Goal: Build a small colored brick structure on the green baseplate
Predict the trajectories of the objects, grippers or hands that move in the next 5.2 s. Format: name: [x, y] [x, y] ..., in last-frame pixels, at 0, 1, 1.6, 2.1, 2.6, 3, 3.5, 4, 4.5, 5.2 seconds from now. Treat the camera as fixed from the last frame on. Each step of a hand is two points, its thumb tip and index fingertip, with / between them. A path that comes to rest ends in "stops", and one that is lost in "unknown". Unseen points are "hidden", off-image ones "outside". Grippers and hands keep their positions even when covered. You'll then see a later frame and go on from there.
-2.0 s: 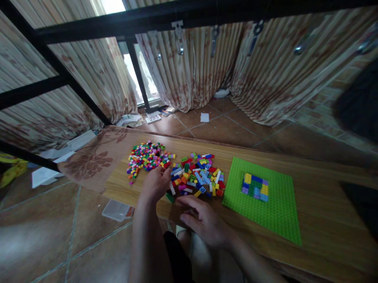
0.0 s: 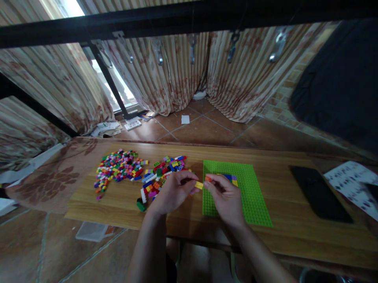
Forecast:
orange brick: [209, 179] [190, 192] [186, 195] stops
yellow brick: [199, 186] [177, 184] hidden hidden hidden hidden hidden hidden hidden hidden
left hand: [198, 182]/[199, 182] [176, 186]/[178, 185] [160, 175]/[164, 173] [163, 165]/[166, 161] [184, 163]/[182, 156] [173, 164]/[178, 159] [179, 165]/[182, 161] [171, 165]/[176, 160] [179, 164]/[178, 165] [193, 162]/[191, 161]
right hand: [206, 183]/[204, 178] [194, 194]/[191, 188] [192, 193]/[187, 188] [195, 191]/[189, 188] [198, 191]/[191, 189] [200, 193]/[192, 192] [199, 193]/[191, 192] [200, 192]/[192, 192] [197, 196]/[187, 195] [208, 184]/[202, 180]

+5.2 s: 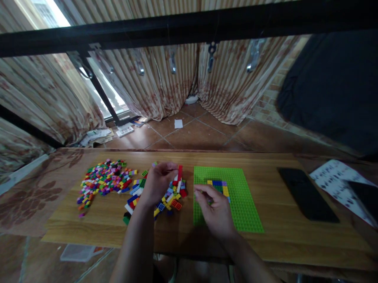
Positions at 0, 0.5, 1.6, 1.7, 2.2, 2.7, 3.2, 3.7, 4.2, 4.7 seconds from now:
long red brick: [180, 173] [204, 183] [213, 192] stops
left hand: [181, 171]/[180, 170] [204, 187]/[203, 183] [204, 190]/[207, 191] [206, 192]/[210, 193] [208, 192]/[210, 194] [207, 189]/[210, 195] [208, 188]/[208, 195] [207, 188]/[208, 196] [179, 180]/[182, 179] [155, 181]/[158, 174]
right hand: [197, 193]/[191, 189] [202, 188]/[200, 184] [218, 194]/[213, 195] [217, 194]/[212, 195] [222, 190]/[220, 190] [222, 187]/[224, 182] [222, 188]/[223, 181] [221, 187]/[224, 181] [237, 175]/[233, 175] [181, 221]/[174, 222]

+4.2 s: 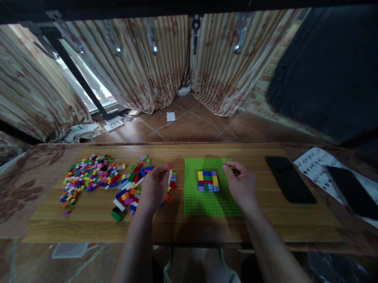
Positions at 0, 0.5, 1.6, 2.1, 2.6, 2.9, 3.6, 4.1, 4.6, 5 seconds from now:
small lime green brick: hidden hidden hidden hidden hidden hidden [167, 184] [172, 187] [171, 188] [173, 193]
small yellow and purple brick piece: hidden hidden hidden hidden hidden hidden [172, 183] [177, 187] [176, 191] [176, 191]
left hand: [169, 172]/[172, 171] [143, 175]/[148, 168] [135, 179]/[141, 172] [144, 180]/[155, 171] [148, 177]/[152, 171] [148, 178]/[151, 173] [167, 186]/[169, 180] [175, 192]/[176, 183] [174, 194]/[177, 182] [176, 196]/[179, 190]
right hand: [226, 165]/[223, 165] [169, 213]/[163, 214] [165, 209]/[157, 204] [168, 209]/[159, 207] [172, 203]/[164, 201] [172, 202]/[165, 201] [174, 195]/[174, 181] [177, 191]/[176, 188] [177, 188]/[173, 188] [175, 191]/[175, 191]

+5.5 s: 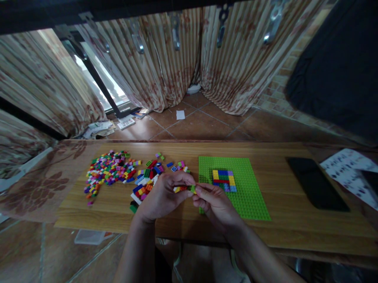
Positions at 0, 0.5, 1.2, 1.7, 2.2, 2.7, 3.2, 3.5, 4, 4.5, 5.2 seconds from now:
small lime green brick: [193, 189] [192, 186] [193, 188] [191, 178] [177, 173] [174, 172] [192, 176] [223, 185] [228, 186] stops
left hand: [195, 193]/[196, 189] [195, 190]/[194, 186] [198, 192]/[196, 189] [194, 184]/[192, 177] [180, 171]/[180, 168] [180, 178]/[180, 169] [195, 182]/[198, 172] [224, 191]/[227, 181] [226, 191]/[230, 178] [220, 191]/[222, 172] [215, 189]/[217, 172]
right hand: [195, 188]/[193, 187] [197, 186]/[194, 185] [196, 189]/[195, 186] [201, 184]/[197, 181] [185, 202]/[175, 195] [178, 200]/[171, 192] [211, 183]/[205, 179] [258, 161]/[256, 161] [265, 164]/[262, 163] [242, 171]/[244, 166] [228, 181]/[235, 170]

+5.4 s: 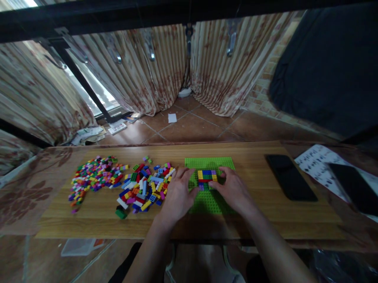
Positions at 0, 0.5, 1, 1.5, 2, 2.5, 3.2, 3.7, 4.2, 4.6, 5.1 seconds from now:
small red brick: hidden [178, 183] [178, 183] [178, 183] [178, 183] [178, 183] [178, 183] [183, 182] [201, 187] [206, 187] [206, 187]
left hand: [196, 187]/[197, 171] [175, 175]/[175, 165] [164, 173]/[162, 165] [148, 170]/[145, 162] [175, 183]/[173, 180] [178, 185]/[177, 183] [176, 184]/[178, 182] [182, 186]/[185, 183] [200, 191]/[202, 188] [205, 190]/[207, 187] [206, 189]/[208, 188]
right hand: [211, 181]/[218, 169] [211, 179]/[216, 163] [213, 188]/[205, 169] [211, 189]/[204, 170] [221, 168]/[220, 164] [235, 162]/[234, 158] [233, 162]/[231, 160] [228, 163]/[226, 161] stops

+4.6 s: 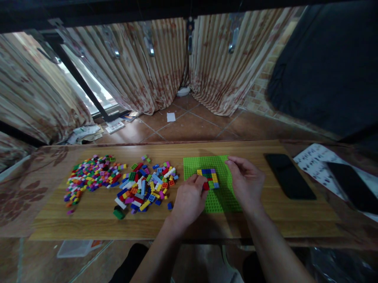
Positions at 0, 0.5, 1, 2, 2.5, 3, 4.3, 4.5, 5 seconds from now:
left hand: [204, 190]/[207, 186] [206, 188]/[208, 187] [204, 190]/[208, 184] [184, 182]/[187, 174] [162, 171]/[162, 167] [130, 164]/[131, 160] [150, 177]/[154, 179] [159, 183]/[164, 184] [165, 188]/[168, 189]
right hand: [230, 161]/[227, 159] [228, 162]/[225, 160] [210, 179]/[213, 166] [207, 183]/[210, 169] [206, 182]/[210, 168] [176, 203]/[174, 198] [158, 194]/[159, 187] [159, 192]/[160, 185] [159, 192]/[160, 189]

